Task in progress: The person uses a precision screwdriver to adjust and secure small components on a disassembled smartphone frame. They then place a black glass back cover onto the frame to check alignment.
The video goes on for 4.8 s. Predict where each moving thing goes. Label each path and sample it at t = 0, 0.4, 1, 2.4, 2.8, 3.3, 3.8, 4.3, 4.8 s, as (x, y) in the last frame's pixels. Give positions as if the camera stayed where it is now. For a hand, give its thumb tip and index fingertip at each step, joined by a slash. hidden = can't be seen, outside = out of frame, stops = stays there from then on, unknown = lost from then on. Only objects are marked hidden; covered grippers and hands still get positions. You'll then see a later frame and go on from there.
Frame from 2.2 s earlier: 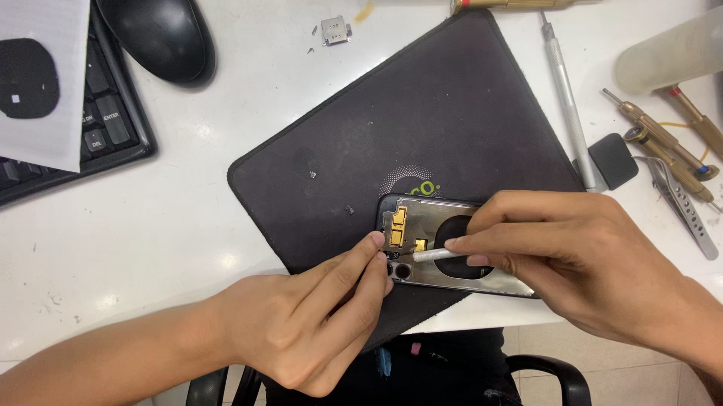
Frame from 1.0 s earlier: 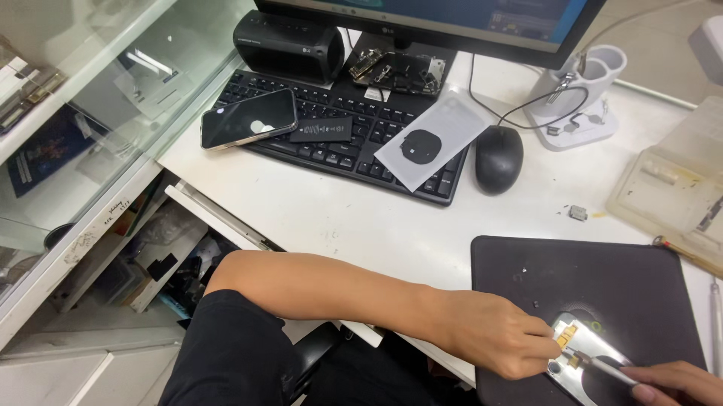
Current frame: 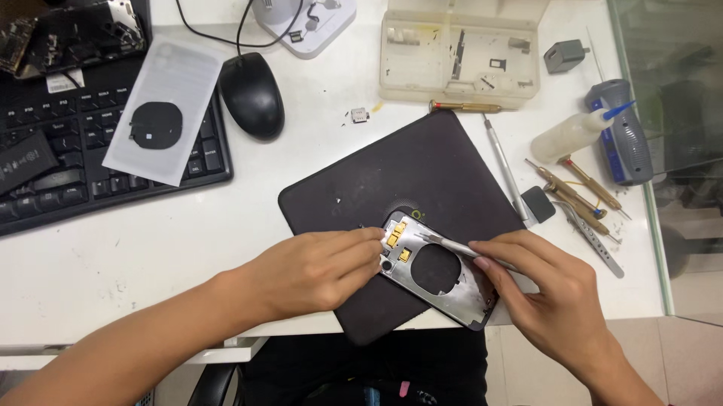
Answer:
metal smartphone frame: (437, 271) (424, 270) (403, 274) (399, 269) (406, 277) stops
silver precision screwdriver: (480, 255) (490, 275) (463, 275) (439, 222) (427, 211) (435, 212) stops
left hand: (362, 270)/(372, 256) (373, 284)/(367, 244) (367, 267)/(363, 235) (362, 261)/(360, 245) (361, 269)/(364, 244) stops
right hand: (481, 260)/(476, 240) (487, 276)/(481, 256) (467, 281)/(463, 260) (452, 235)/(422, 220) (444, 228)/(412, 217) (442, 228)/(419, 216) (444, 230)/(417, 217) (448, 231)/(417, 218) (441, 232)/(420, 223)

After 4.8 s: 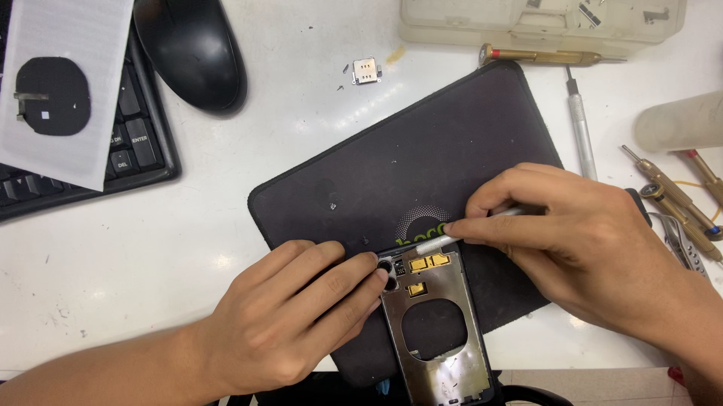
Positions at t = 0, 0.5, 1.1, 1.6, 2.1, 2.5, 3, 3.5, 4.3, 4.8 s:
silver precision screwdriver: (486, 221) (481, 227) (479, 226) (481, 227) (480, 231) (484, 264) (479, 300) (479, 293) stops
left hand: (372, 303)/(378, 276) (376, 303)/(378, 281) (376, 274)/(371, 269) (384, 274)/(373, 273) (379, 275)/(370, 276) (381, 271)/(369, 276) (378, 264)/(367, 271) (384, 267)/(374, 272) (385, 271)/(371, 273) (388, 265)/(376, 268)
right hand: (488, 243)/(459, 231) (478, 242)/(454, 232) (476, 240)/(454, 237) (472, 241)/(454, 236) (476, 251)/(455, 241) (479, 283)/(459, 264) (462, 310)/(456, 279) (465, 299)/(454, 271) (468, 296)/(449, 272) (467, 295)/(446, 276)

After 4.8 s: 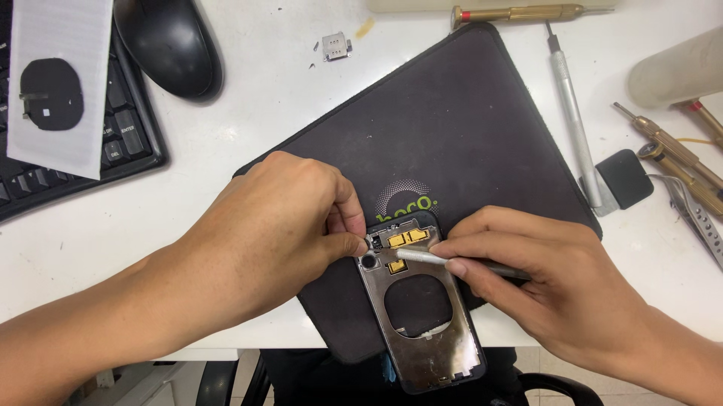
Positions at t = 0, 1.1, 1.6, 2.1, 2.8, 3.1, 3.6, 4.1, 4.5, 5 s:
metal smartphone frame: (419, 302) (415, 303) (408, 305) (410, 309) (400, 308) (401, 307) (399, 309) (403, 306) (411, 302) (410, 301)
silver precision screwdriver: (469, 265) (454, 278) (451, 284) (450, 281) stops
left hand: (370, 242)/(358, 246) (367, 243)/(358, 248) (356, 237)/(357, 249) (356, 245)/(348, 244) (346, 248)/(351, 241) (349, 250)/(349, 242) (347, 253)/(347, 244) (332, 253)/(309, 257) (330, 268)/(341, 239) (334, 263)/(335, 241)
right hand: (457, 272)/(435, 253) (445, 291)/(435, 254) (447, 297)/(435, 258) (444, 295)/(436, 261) (456, 304)/(433, 261) (456, 300)/(435, 263) (447, 291)/(437, 260) stops

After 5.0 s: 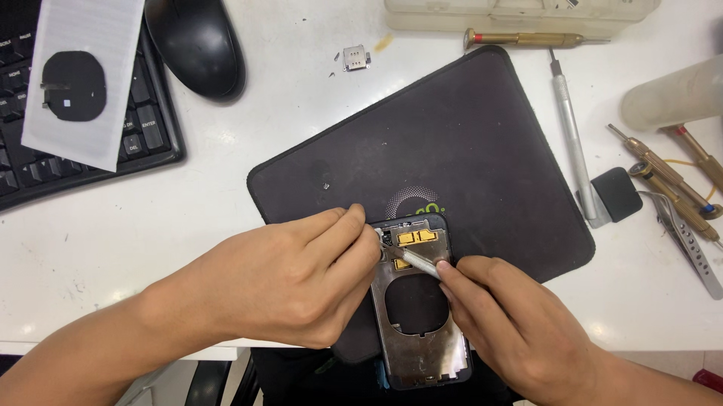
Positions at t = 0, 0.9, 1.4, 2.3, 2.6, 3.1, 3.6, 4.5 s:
metal smartphone frame: (417, 302) (418, 299) (418, 299) (419, 300) (420, 306) (425, 284) (406, 238) (403, 231)
silver precision screwdriver: (459, 283) (460, 283) (456, 286) (462, 289) (505, 298) (558, 263) (551, 287) (486, 339)
left hand: (344, 264)/(347, 242) (346, 262)/(358, 236) (342, 259)/(355, 236) (342, 262)/(352, 242) (348, 263)/(395, 226) (364, 309)/(405, 216) (379, 346)/(339, 254) (345, 319)/(349, 305)
right hand: (448, 293)/(444, 261) (444, 291)/(443, 256) (452, 299)/(444, 258) (452, 303)/(448, 266) (493, 297)/(496, 270) (565, 269)/(558, 245) (554, 291)/(557, 271) (477, 357)/(469, 329)

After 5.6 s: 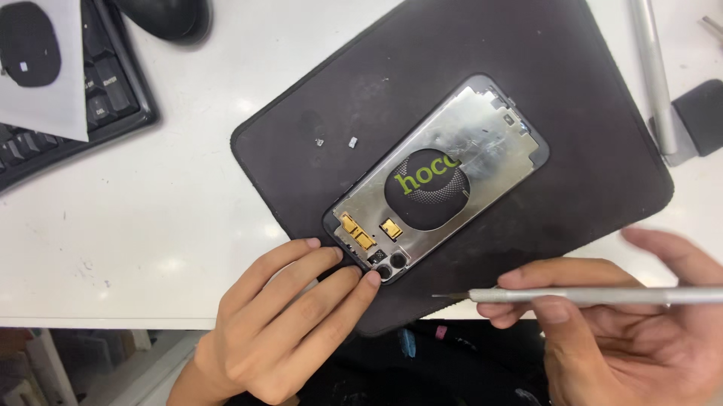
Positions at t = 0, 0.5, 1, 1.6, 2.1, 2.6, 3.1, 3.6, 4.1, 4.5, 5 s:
metal smartphone frame: (432, 184) (428, 179) (431, 175) (440, 179) (437, 179) (430, 182) (419, 192) stops
silver precision screwdriver: (587, 295) (560, 252) (542, 241) (536, 248) (533, 251) (525, 286) (484, 305) (482, 319) (467, 332) (456, 334) (445, 329)
left hand: (362, 295)/(373, 269) (381, 284)/(375, 267) (382, 283)/(380, 265) (390, 304)/(377, 257) (392, 293)/(382, 262) (387, 293)/(380, 265) (382, 305)/(375, 277) (367, 303)/(367, 284) stops
right hand: (559, 282)/(614, 231) (487, 255)/(673, 175) (477, 247)/(649, 173) (482, 253)/(638, 184) (475, 256)/(635, 190) (469, 265)/(613, 249) (459, 304)/(497, 289) (458, 330)/(450, 299) (442, 328)/(439, 306) (437, 327)/(435, 312) (425, 333)/(424, 317)

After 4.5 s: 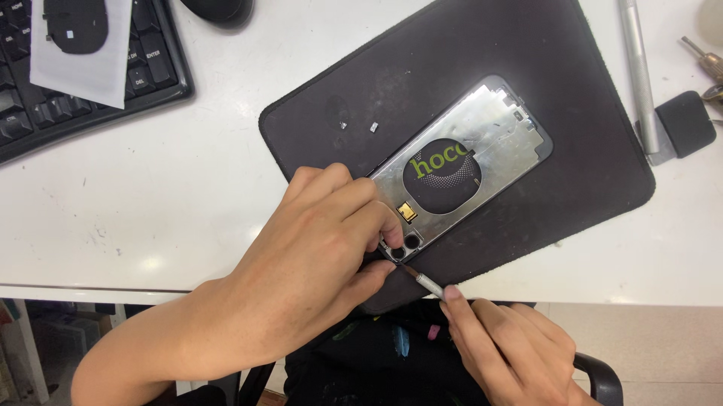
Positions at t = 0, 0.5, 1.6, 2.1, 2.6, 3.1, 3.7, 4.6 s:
silver precision screwdriver: (465, 314) (455, 310) (454, 315) (449, 314) (451, 316) (462, 319) (466, 316) (477, 312)
right hand: (447, 309)/(448, 290) (434, 315)/(436, 296) (436, 314)/(437, 302) (433, 321)/(433, 304) (439, 322)/(436, 304) (442, 320)/(446, 303) (455, 323)/(453, 301) (465, 313)/(463, 291)

